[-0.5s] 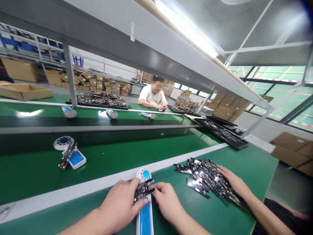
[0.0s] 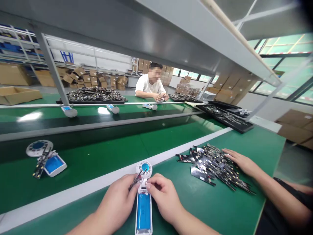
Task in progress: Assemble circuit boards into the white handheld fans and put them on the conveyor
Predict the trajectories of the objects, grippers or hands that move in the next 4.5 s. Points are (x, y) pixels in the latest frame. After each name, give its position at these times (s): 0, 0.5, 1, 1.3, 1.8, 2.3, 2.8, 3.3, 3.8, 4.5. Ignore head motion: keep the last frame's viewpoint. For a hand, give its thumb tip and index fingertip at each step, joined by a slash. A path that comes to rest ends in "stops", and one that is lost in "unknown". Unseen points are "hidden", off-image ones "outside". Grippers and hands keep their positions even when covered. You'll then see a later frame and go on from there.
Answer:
white handheld fan with wired circuit board: (144, 197) (164, 194) (166, 194) (166, 193) (167, 194) (166, 194) (166, 195) (166, 195) (164, 195) (143, 184)
left hand: (138, 182)/(142, 184) (143, 190)/(147, 185) (142, 192)/(149, 181) (142, 193)/(149, 183) (144, 194)/(149, 185) (142, 196)/(147, 185) (142, 193)/(144, 188) (142, 192)/(144, 189) (143, 191)/(146, 191) (127, 169)/(130, 170)
right hand: (147, 184)/(145, 187) (150, 191)/(150, 193) (151, 191)/(151, 195) (151, 192)/(150, 197) (151, 194)/(151, 198) (148, 191)/(149, 198) (148, 192)/(147, 198) (147, 192)/(147, 197) (147, 193)/(146, 198) (153, 187)/(147, 181)

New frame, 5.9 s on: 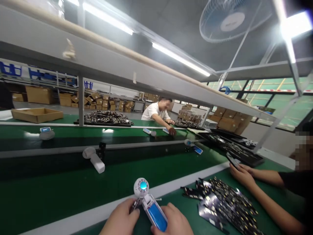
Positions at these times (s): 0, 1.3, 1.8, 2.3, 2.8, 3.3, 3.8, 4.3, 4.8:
white handheld fan with wired circuit board: (150, 204) (158, 225) (159, 224) (169, 219) (172, 222) (171, 224) (171, 226) (168, 230) outside
left hand: (136, 208)/(144, 204) (147, 219)/(148, 229) (148, 214)/(150, 217) (144, 220)/(151, 211) (147, 221)/(155, 212) (146, 225)/(153, 213) (149, 225)/(154, 222) (151, 229)/outside (152, 232)/outside
right hand: (158, 232)/(156, 218) (151, 223)/(150, 232) (154, 221)/(150, 226) (154, 220)/(151, 227) (153, 220)/(151, 227) (155, 219)/(154, 229) (153, 221)/(152, 226) (152, 226)/(157, 231) (149, 232)/outside

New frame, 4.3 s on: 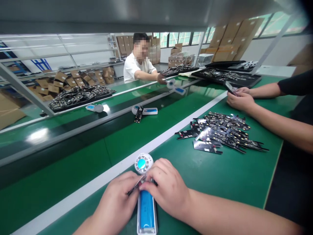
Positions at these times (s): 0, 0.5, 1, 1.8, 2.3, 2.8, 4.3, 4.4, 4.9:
white handheld fan with wired circuit board: (145, 194) (140, 198) (140, 200) (140, 198) (41, 147) outside stops
white handheld fan with wired circuit board: (145, 111) (145, 111) (145, 111) (145, 111) (145, 111) (101, 127) (145, 182) (145, 180) (145, 189)
left hand: (141, 184)/(147, 195) (143, 186)/(146, 198) (142, 192)/(151, 192) (141, 193)/(157, 193) (56, 140)/(43, 134) (98, 128)/(93, 129) (137, 171)/(141, 165) (135, 168)/(139, 168) (138, 175)/(147, 168)
right hand: (141, 182)/(147, 184) (141, 186)/(150, 188) (147, 193)/(143, 173) (141, 193)/(143, 188) (143, 184)/(135, 179) (141, 182)/(135, 177) (147, 166)/(148, 170) (147, 164)/(148, 169) (147, 175)/(147, 183)

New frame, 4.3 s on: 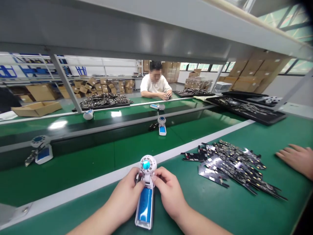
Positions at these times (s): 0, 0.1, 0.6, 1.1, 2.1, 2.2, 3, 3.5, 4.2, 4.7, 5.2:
white handheld fan with wired circuit board: (146, 191) (146, 190) (144, 198) (149, 195) (150, 197) (150, 197) (154, 197) (156, 197) (139, 148) (108, 146) (108, 146)
white handheld fan with wired circuit board: (162, 125) (162, 125) (162, 125) (162, 125) (162, 125) (162, 125) (162, 125) (162, 125) (162, 125) (107, 158) (144, 198)
left hand: (142, 178)/(145, 174) (140, 175)/(144, 176) (143, 181)/(151, 177) (145, 183)/(152, 178) (145, 184)/(154, 180) (145, 185)/(155, 181) (146, 190)/(159, 182) (148, 184)/(152, 191) (127, 143)/(126, 138) (105, 166)/(100, 154) (138, 199)/(137, 192)
right hand: (152, 175)/(152, 179) (152, 174)/(151, 179) (149, 185)/(149, 192) (153, 187)/(154, 193) (153, 184)/(154, 191) (153, 184)/(154, 192) (153, 186)/(154, 195) (152, 181)/(151, 186) (157, 175)/(150, 180) (147, 183)/(144, 183) (149, 186)/(145, 190)

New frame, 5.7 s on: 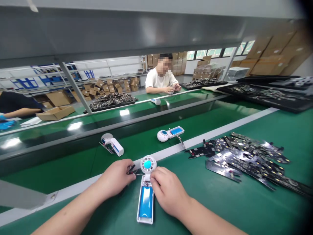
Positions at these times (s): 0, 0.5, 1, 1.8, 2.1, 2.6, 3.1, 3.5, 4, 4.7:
white handheld fan with wired circuit board: (147, 189) (148, 190) (146, 190) (154, 191) (154, 193) (156, 193) (150, 193) (149, 189) (153, 189) (147, 199)
left hand: (134, 174)/(133, 174) (147, 184)/(150, 185) (146, 182)/(147, 184) (145, 186)/(151, 183) (145, 189)/(153, 184) (146, 191)/(156, 185) (144, 190)/(151, 184) (144, 192)/(153, 188) (142, 196)/(155, 196) (139, 200)/(154, 200)
right hand: (154, 178)/(152, 185) (154, 182)/(154, 191) (153, 184)/(151, 189) (153, 188)/(154, 193) (153, 189)/(153, 195) (152, 189)/(153, 197) (150, 191)/(153, 195) (152, 196)/(152, 182) (148, 194)/(148, 193) (146, 192)/(148, 199)

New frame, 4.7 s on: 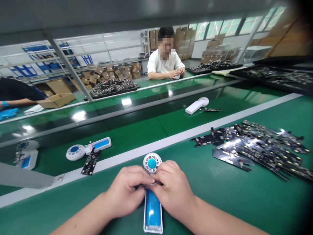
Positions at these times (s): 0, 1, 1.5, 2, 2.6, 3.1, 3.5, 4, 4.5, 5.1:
white handheld fan with wired circuit board: (153, 193) (147, 197) (135, 163) (125, 138) stops
white handheld fan with wired circuit board: (89, 148) (89, 148) (33, 169) (104, 174) (144, 192) (146, 191) (146, 192) (148, 190) (146, 193) (148, 192)
left hand: (142, 186)/(158, 187) (141, 169)/(148, 168) (82, 148)/(78, 144) (122, 187)/(116, 191) (123, 182)/(127, 175) (124, 186)/(124, 178) (130, 176)/(130, 185) (140, 176)/(144, 177) (142, 182)/(151, 175) (141, 187)/(151, 173)
right hand: (149, 178)/(151, 185) (149, 181)/(149, 170) unknown

